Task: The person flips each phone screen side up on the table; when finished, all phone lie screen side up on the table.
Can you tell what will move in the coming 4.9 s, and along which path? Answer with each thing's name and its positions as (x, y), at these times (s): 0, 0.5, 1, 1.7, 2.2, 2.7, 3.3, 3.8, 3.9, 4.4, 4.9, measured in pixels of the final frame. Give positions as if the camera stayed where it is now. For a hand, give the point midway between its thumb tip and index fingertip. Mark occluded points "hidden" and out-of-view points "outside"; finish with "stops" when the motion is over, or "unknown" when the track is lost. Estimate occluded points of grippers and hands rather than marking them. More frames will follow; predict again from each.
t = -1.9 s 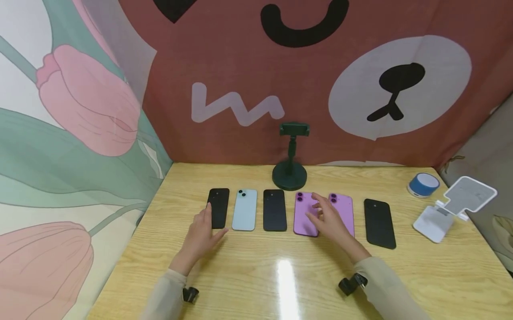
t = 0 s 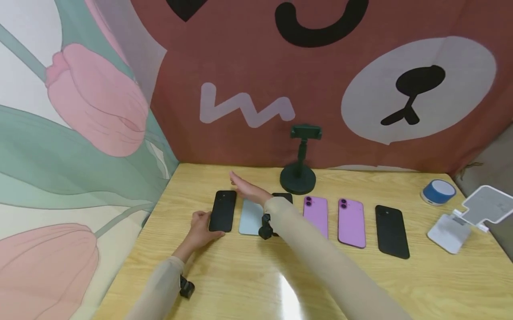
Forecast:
left hand: (219, 223) (219, 222) (219, 223) (218, 221) (218, 221) (219, 218) (221, 217) (223, 214) (223, 213) (225, 212) (221, 210)
right hand: (231, 174) (228, 175) (228, 176) (233, 190) (233, 190) (235, 188) (236, 184) stops

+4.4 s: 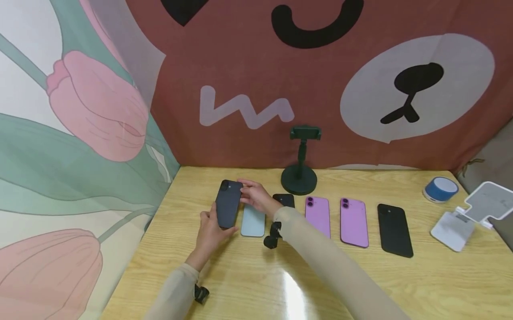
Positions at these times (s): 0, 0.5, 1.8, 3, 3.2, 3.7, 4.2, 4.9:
black phone: (228, 204) (226, 203) (232, 199) (225, 205) (225, 206) (223, 210) stops
left hand: (227, 214) (223, 212) (224, 207) (217, 213) (218, 215) (217, 220) stops

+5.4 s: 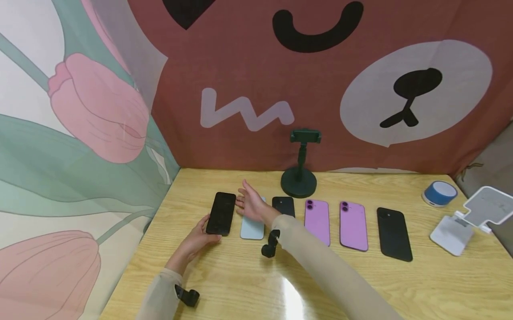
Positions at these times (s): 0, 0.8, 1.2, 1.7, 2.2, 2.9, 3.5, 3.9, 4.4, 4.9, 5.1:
left hand: (216, 227) (214, 228) (214, 228) (213, 224) (227, 222) (246, 217) (253, 222) stops
right hand: (243, 186) (241, 188) (241, 188) (243, 186) (252, 181) (265, 180) (269, 181) (267, 183) (265, 186) stops

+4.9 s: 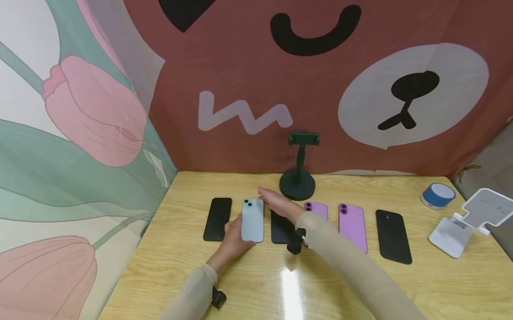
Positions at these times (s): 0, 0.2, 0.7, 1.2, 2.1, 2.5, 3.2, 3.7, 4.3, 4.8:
left hand: (250, 228) (249, 228) (250, 228) (251, 226) (250, 221) (248, 220) (251, 221) (256, 219) stops
right hand: (261, 190) (261, 190) (260, 186) (258, 188) (264, 185) stops

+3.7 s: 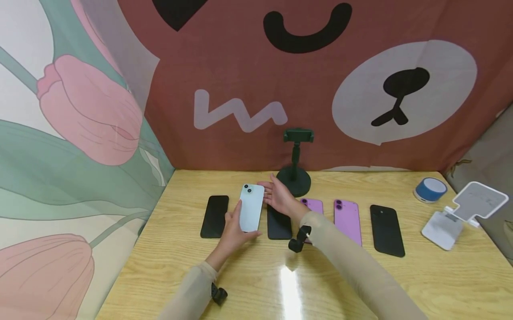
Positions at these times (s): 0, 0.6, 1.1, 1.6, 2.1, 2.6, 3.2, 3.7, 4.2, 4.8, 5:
left hand: (252, 216) (252, 216) (253, 215) (254, 214) (259, 215) (250, 211) (239, 209) (242, 217) (243, 221) (246, 225) (246, 225)

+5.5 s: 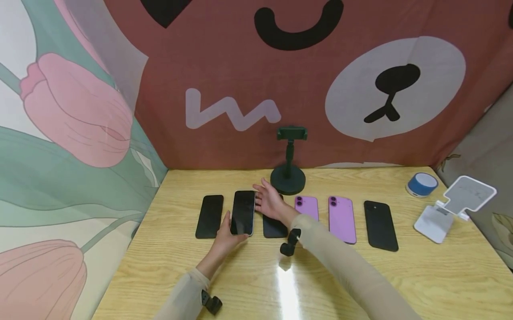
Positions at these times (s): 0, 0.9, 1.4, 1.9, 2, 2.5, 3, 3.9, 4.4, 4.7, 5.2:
left hand: (240, 222) (240, 223) (239, 222) (238, 219) (239, 218) (253, 213) (270, 219) (275, 226) stops
right hand: (259, 183) (253, 185) (255, 186) (264, 181) (267, 180) (277, 175) (283, 176) (281, 183) (281, 183) stops

